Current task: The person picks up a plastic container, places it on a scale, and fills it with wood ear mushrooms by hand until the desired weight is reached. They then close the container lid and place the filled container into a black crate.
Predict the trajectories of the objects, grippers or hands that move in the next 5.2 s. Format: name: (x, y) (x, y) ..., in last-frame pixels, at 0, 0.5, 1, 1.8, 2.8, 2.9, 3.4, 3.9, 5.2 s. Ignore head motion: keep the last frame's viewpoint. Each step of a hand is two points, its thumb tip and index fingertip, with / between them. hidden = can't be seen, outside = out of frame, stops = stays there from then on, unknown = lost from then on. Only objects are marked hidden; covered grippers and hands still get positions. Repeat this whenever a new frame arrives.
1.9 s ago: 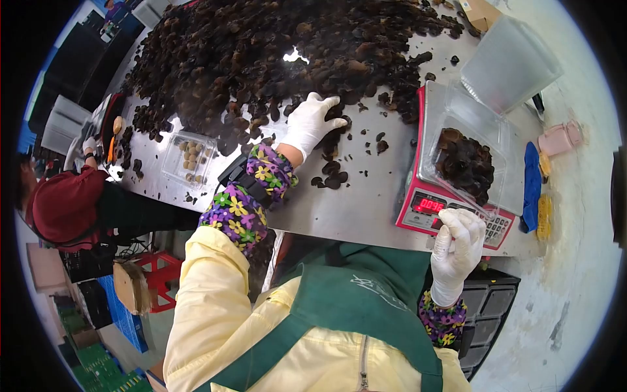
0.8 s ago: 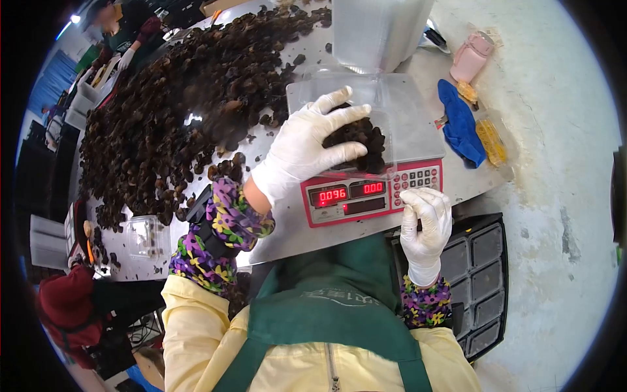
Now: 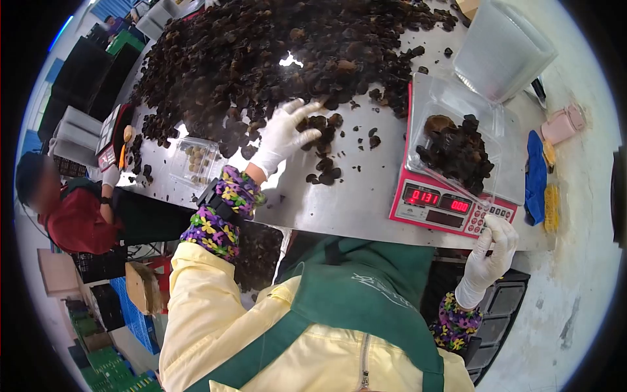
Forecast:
handful of wood ear mushrooms: (313, 123) (296, 121) (300, 150) (460, 151) hidden hidden hidden hidden hidden
handful of wood ear mushrooms: (324, 172) (324, 172) (324, 172) (324, 172) (324, 172) (324, 172) (322, 170) (304, 168) hidden
left hand: (317, 133)/(317, 105) (305, 114)/(304, 113) (307, 156)/(305, 141) (462, 158)/(477, 141) (348, 143)/(355, 126) (321, 142)/(324, 126) (323, 178)/(324, 154) (313, 170)/(318, 161) (339, 156)/(342, 146)
right hand: (487, 225)/(489, 218) (480, 219)/(481, 212) (484, 224)/(485, 217) (500, 228)/(506, 220) (500, 175)/(500, 167) (504, 176)/(504, 168) (484, 136)/(478, 117) (469, 115)/(466, 111) (519, 204)/(520, 195)

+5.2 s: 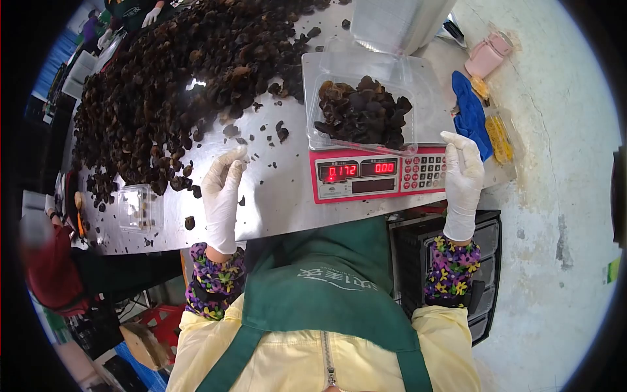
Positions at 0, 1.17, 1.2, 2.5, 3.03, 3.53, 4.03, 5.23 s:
clear plastic clamshell container: (361, 106) (367, 117) (366, 119) (441, 348) (441, 346) (441, 346) (441, 346) hidden
black plastic crate: hidden hidden hidden (369, 366) (369, 366) (355, 375) (372, 386) (464, 308)
left hand: (240, 162)/(242, 151) (312, 138)/(313, 122) (313, 140)/(313, 123) (313, 213)/(320, 201) (330, 222)/(338, 212) (383, 287)/(390, 271) (383, 313)/(392, 301) (298, 228)/(306, 221)
right hand: (448, 146)/(446, 136) (412, 154)/(410, 157) (412, 154)/(410, 158) (444, 355)/(440, 349) (407, 386)/(407, 386) (341, 386)/(338, 381) outside (508, 215)/(503, 219)

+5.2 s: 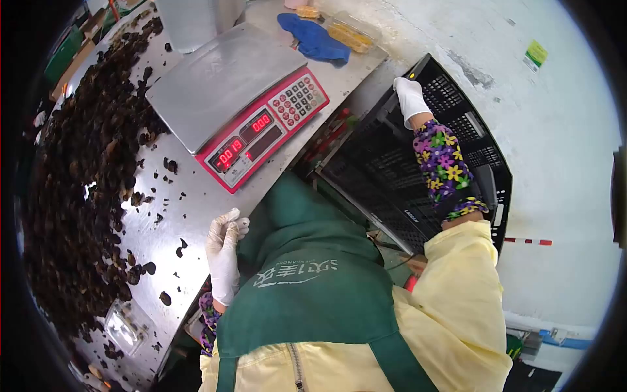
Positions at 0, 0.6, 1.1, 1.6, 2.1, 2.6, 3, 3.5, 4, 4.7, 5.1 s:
black plastic crate: (416, 167) (404, 130) stops
clear plastic clamshell container: hidden hidden outside outside (195, 87) stops
handful of wood ear mushrooms: hidden hidden hidden hidden (133, 259) (166, 297) (154, 268) (160, 184) (210, 97) stops
left hand: (234, 224)/(236, 213) (198, 252)/(192, 243) (167, 269)/(160, 265) (169, 266)/(160, 265) (135, 265)/(123, 254) (155, 299)/(142, 292) (154, 277)/(141, 274) (150, 197)/(138, 190) (153, 144)/(140, 135) (123, 165)/(115, 148) (82, 180)/(81, 175)
right hand: (398, 81)/(398, 88) (415, 29)/(426, 36) outside outside (244, 102)/(223, 99) (174, 250)/(162, 253) (169, 254)/(158, 256) (230, 126)/(212, 112) (238, 129)/(220, 117) (230, 236)/(213, 235) (225, 232)/(208, 232)

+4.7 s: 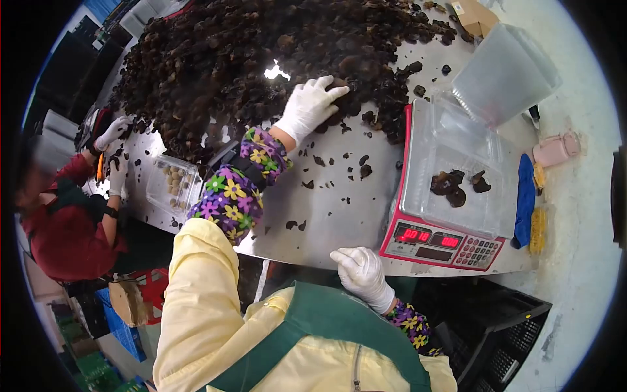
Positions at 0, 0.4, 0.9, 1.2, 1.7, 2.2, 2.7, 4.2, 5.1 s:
left hand: (331, 104)/(343, 85) (287, 63)/(290, 58) (295, 93)/(296, 85) (321, 89)/(329, 75) (354, 156)/(355, 144) (273, 79)/(276, 69) (304, 99)/(302, 87) (351, 162)/(354, 135) (376, 155)/(381, 137)

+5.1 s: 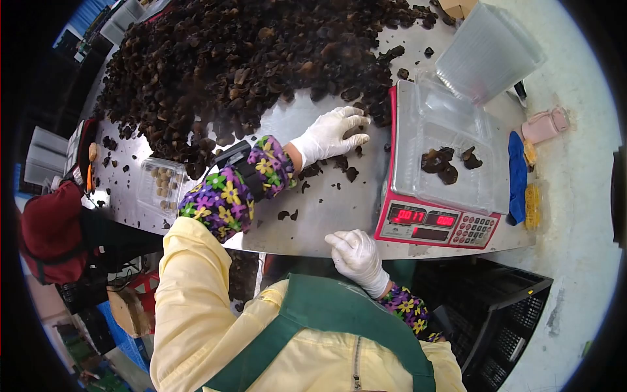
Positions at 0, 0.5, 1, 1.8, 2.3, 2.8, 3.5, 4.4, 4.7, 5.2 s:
bunch of mushroom scraps: (338, 167) (335, 191) (353, 196) (204, 292) hidden hidden hidden hidden hidden hidden
left hand: (364, 142)/(367, 124) (312, 219)/(321, 182) (354, 194)/(350, 146) (217, 277)/(214, 273) (289, 83)/(273, 61) (320, 144)/(325, 113) (362, 84)/(363, 79) (329, 204)/(338, 172) (266, 203)/(262, 179) (216, 207)/(212, 196)
right hand: (335, 248)/(330, 238) (334, 249)/(330, 238) (335, 249)/(331, 239) (336, 243)/(329, 234) (324, 232)/(321, 209) (325, 231)/(321, 210) (325, 229)/(322, 209) (330, 231)/(326, 212) (334, 234)/(328, 218) (338, 227)/(326, 213)

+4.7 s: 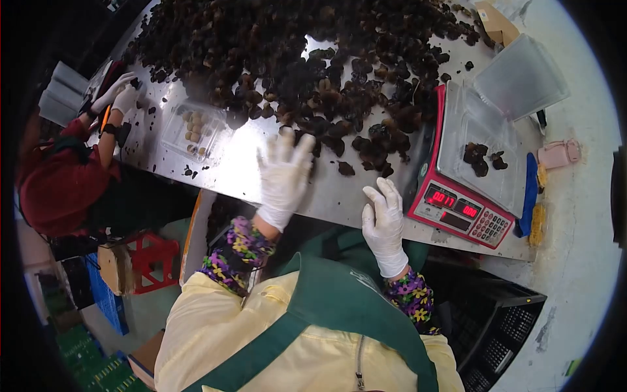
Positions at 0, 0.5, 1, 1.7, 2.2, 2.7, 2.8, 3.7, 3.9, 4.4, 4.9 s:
left hand: (308, 164)/(311, 138) (256, 156)/(253, 145) (283, 136)/(278, 119) (228, 153)/(227, 141) (292, 162)/(267, 126) (281, 161)/(278, 149) (280, 165)/(275, 159) (288, 174)/(286, 163) (295, 161)/(297, 146) (306, 164)/(297, 137) (302, 170)/(301, 157)
right hand: (370, 205)/(368, 188) (375, 199)/(368, 183) (375, 198)/(370, 186) (353, 165)/(354, 159) (356, 185)/(354, 170) (276, 192)/(269, 168) (240, 209)/(230, 178) (359, 199)/(361, 181) (359, 173)/(364, 155) (361, 155)/(363, 143) (336, 194)/(344, 167)

